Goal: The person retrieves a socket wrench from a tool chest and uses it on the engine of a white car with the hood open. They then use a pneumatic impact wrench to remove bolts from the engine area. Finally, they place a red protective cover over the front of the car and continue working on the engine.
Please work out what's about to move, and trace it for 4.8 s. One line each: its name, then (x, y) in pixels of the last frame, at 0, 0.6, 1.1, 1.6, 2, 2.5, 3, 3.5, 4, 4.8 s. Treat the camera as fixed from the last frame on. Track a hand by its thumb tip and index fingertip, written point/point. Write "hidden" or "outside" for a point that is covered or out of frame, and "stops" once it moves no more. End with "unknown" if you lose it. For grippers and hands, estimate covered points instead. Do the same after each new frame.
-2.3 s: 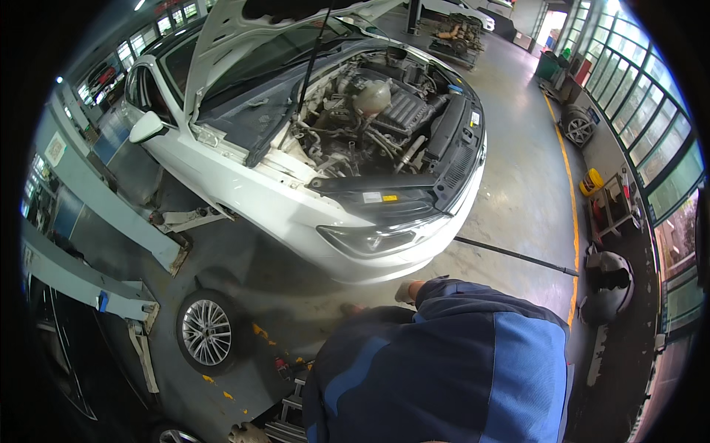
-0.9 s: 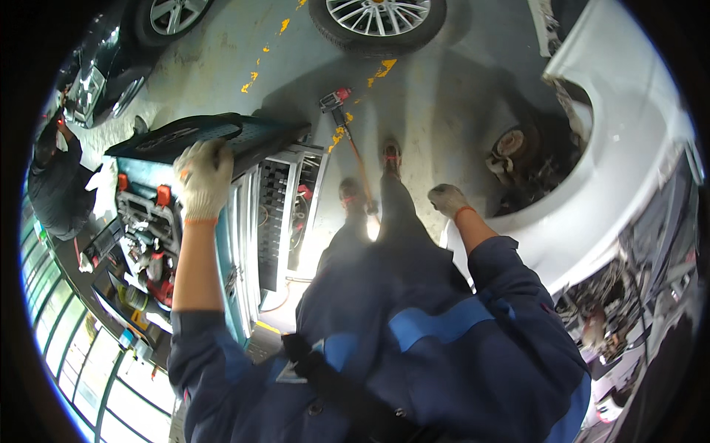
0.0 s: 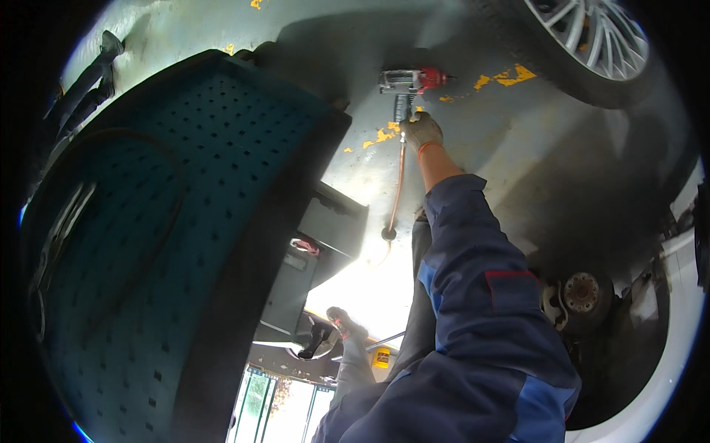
red and black pneumatic impact wrench: (408, 82) (413, 78) (461, 214) outside outside outside outside outside outside outside
orange air hose: (399, 183) (407, 212) (409, 309) outside hidden hidden hidden hidden hidden outside
left hand: outside outside outside (179, 435)/(159, 401) outside outside outside outside/(448, 442) outside (438, 438)/(433, 429)
right hand: (401, 121)/(416, 117) (401, 116)/(412, 120) (440, 213)/(441, 223) (456, 433)/(459, 416) outside (386, 434)/(394, 427) (384, 439)/(402, 437) (400, 442)/(417, 439) (429, 439)/(436, 442) outside

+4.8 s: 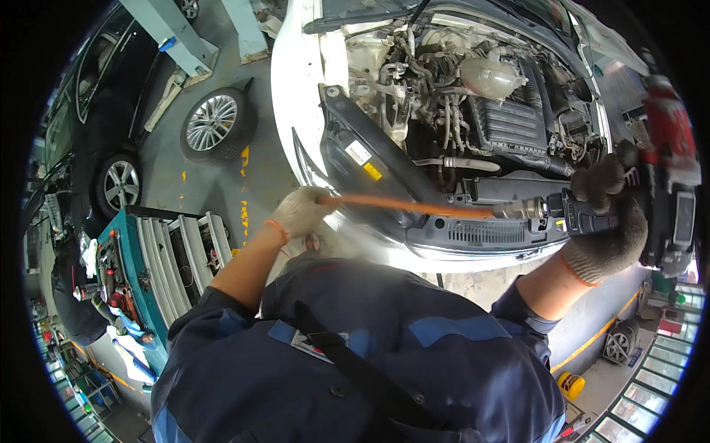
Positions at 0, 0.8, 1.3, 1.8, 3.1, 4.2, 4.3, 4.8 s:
red and black pneumatic impact wrench: (666, 183) (470, 82) (444, 87) (447, 90) (460, 88) (490, 73) (493, 81) (499, 89)
orange air hose: (394, 204) (401, 226) (396, 194) (422, 214) (393, 162) (410, 150) (414, 157) (423, 161)
left hand: (339, 203)/(326, 211) (348, 202)/(349, 201) (347, 194)/(357, 198) (465, 65)/(457, 42) (422, 106)/(426, 96) (454, 80)/(460, 85) (460, 94)/(464, 96) (463, 105)/(464, 102)
right hand: (631, 218)/(629, 149) (472, 104)/(465, 108) (440, 107)/(437, 108) (462, 137)/(462, 132) (443, 102)/(442, 106) (471, 94)/(471, 93) (475, 90)/(476, 97) (478, 100)/(477, 105)

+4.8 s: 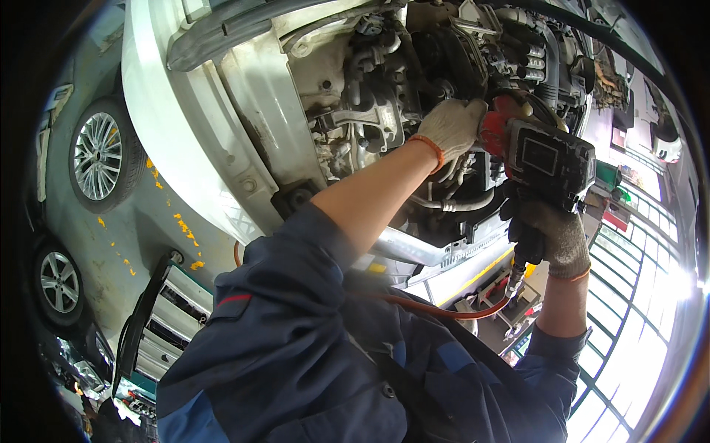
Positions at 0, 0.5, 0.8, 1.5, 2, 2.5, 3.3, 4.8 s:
red and black pneumatic impact wrench: (540, 155) (518, 122) (491, 92) (492, 94) (491, 94) (497, 90) (505, 100) (500, 292)
orange air hose: (455, 315) (447, 304) (445, 290) (443, 290) (439, 288) (442, 294) (439, 291) (399, 327)
left hand: (471, 125)/(471, 116) (444, 85)/(442, 79) (427, 79)/(424, 75) (427, 81)/(425, 79) (429, 77)/(423, 70) (430, 78)/(426, 78) (431, 76)/(431, 75) (472, 277)/(464, 258)
right hand: (522, 210)/(511, 187) (510, 193)/(499, 168) (489, 144)/(482, 133) (488, 151)/(478, 137) (489, 154)/(478, 143) (492, 153)/(481, 139) (497, 154)/(485, 142) (470, 318)/(474, 293)

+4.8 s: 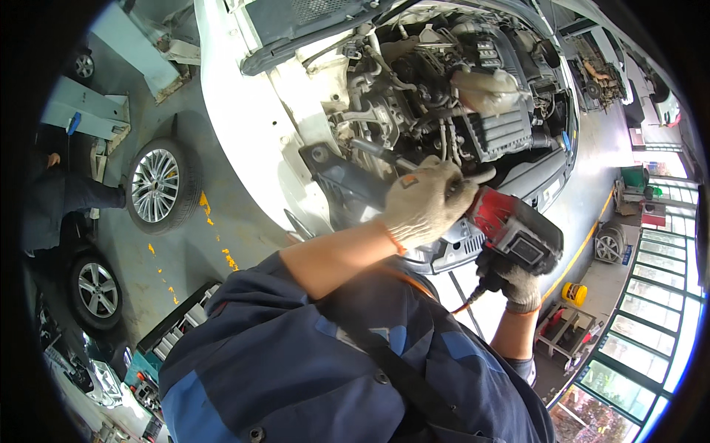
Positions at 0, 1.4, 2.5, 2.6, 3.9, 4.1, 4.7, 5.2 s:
red and black pneumatic impact wrench: (514, 230) (250, 374) (191, 339) (176, 343) (254, 386) stops
orange air hose: (422, 288) (280, 355) (272, 352) (263, 352) (264, 378) (272, 369) (278, 341) (277, 358)
long metal socket extension: (379, 153) outside outside outside outside outside hidden hidden
left hand: (466, 196)/(455, 184) (252, 428)/(247, 426) (273, 385)/(272, 382) (268, 387)/(269, 383) (283, 395)/(287, 394) (270, 385)/(269, 384) (257, 373)/(261, 376) (310, 397)/(313, 398)
right hand: (491, 264)/(490, 240) (280, 348)/(281, 337) (213, 321)/(217, 316) (198, 326)/(201, 317) (262, 324)/(268, 321) (285, 279)/(287, 270) (397, 123)/(397, 115) (347, 105)/(362, 96)

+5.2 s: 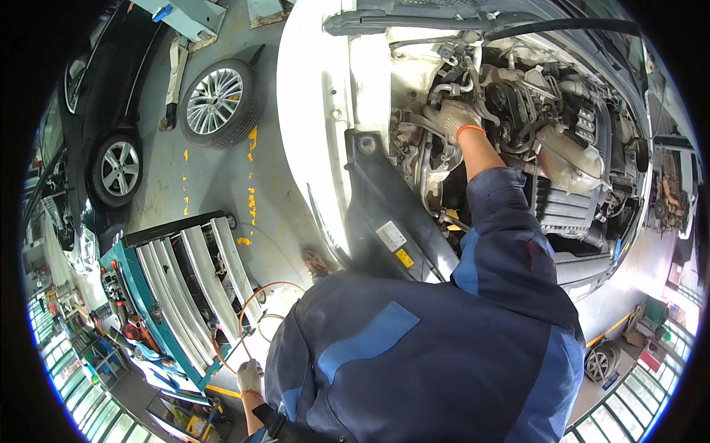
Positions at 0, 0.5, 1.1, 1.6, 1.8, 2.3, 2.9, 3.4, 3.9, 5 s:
orange air hose: (244, 310) (244, 309) (243, 311) (242, 316) (241, 316) (239, 321) (240, 339) (239, 350) (239, 323) (236, 338)
left hand: (253, 360)/(257, 362) (254, 354)/(256, 355) (265, 353)/(266, 353) (267, 352)/(269, 353) (269, 353)/(270, 353) (273, 357)/(276, 358) (284, 354)/(286, 351) (283, 350)/(284, 353) (273, 362)/(276, 363) (286, 361)/(290, 363)
right hand: (425, 109)/(444, 108) (424, 102)/(440, 100) (426, 103)/(436, 103) (421, 107)/(440, 104) (421, 101)/(440, 99) (433, 93)/(447, 97) (440, 94)/(454, 98) (453, 84)/(455, 87) (453, 104)/(443, 100) (465, 101)/(463, 101)

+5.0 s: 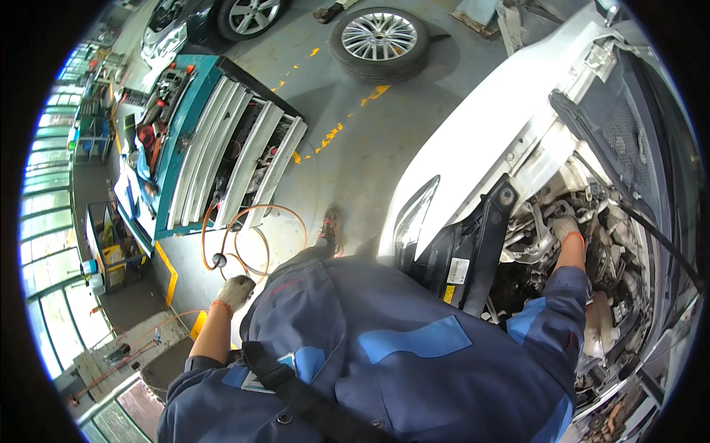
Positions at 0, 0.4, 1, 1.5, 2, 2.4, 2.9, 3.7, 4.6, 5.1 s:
orange air hose: (229, 226) (230, 223) (222, 238) (224, 236) (225, 235) (226, 230) (229, 224) (266, 207) hidden hidden
left hand: (253, 282)/(252, 286) (256, 275)/(255, 281) (259, 268)/(259, 267) (264, 261)/(261, 265) (264, 254)/(262, 256) (266, 249)/(264, 250) (264, 249)/(265, 253) (246, 230)/(245, 232) (262, 209)/(262, 206) (279, 153)/(280, 157)
right hand: (555, 221)/(553, 219) (554, 224)/(556, 226) (546, 218)/(548, 219) (542, 216)/(544, 216) (559, 230)/(564, 231) (525, 251)/(518, 245) (507, 229)/(503, 226) (492, 248)/(495, 247) (526, 243)/(511, 242) (559, 265)/(554, 262)

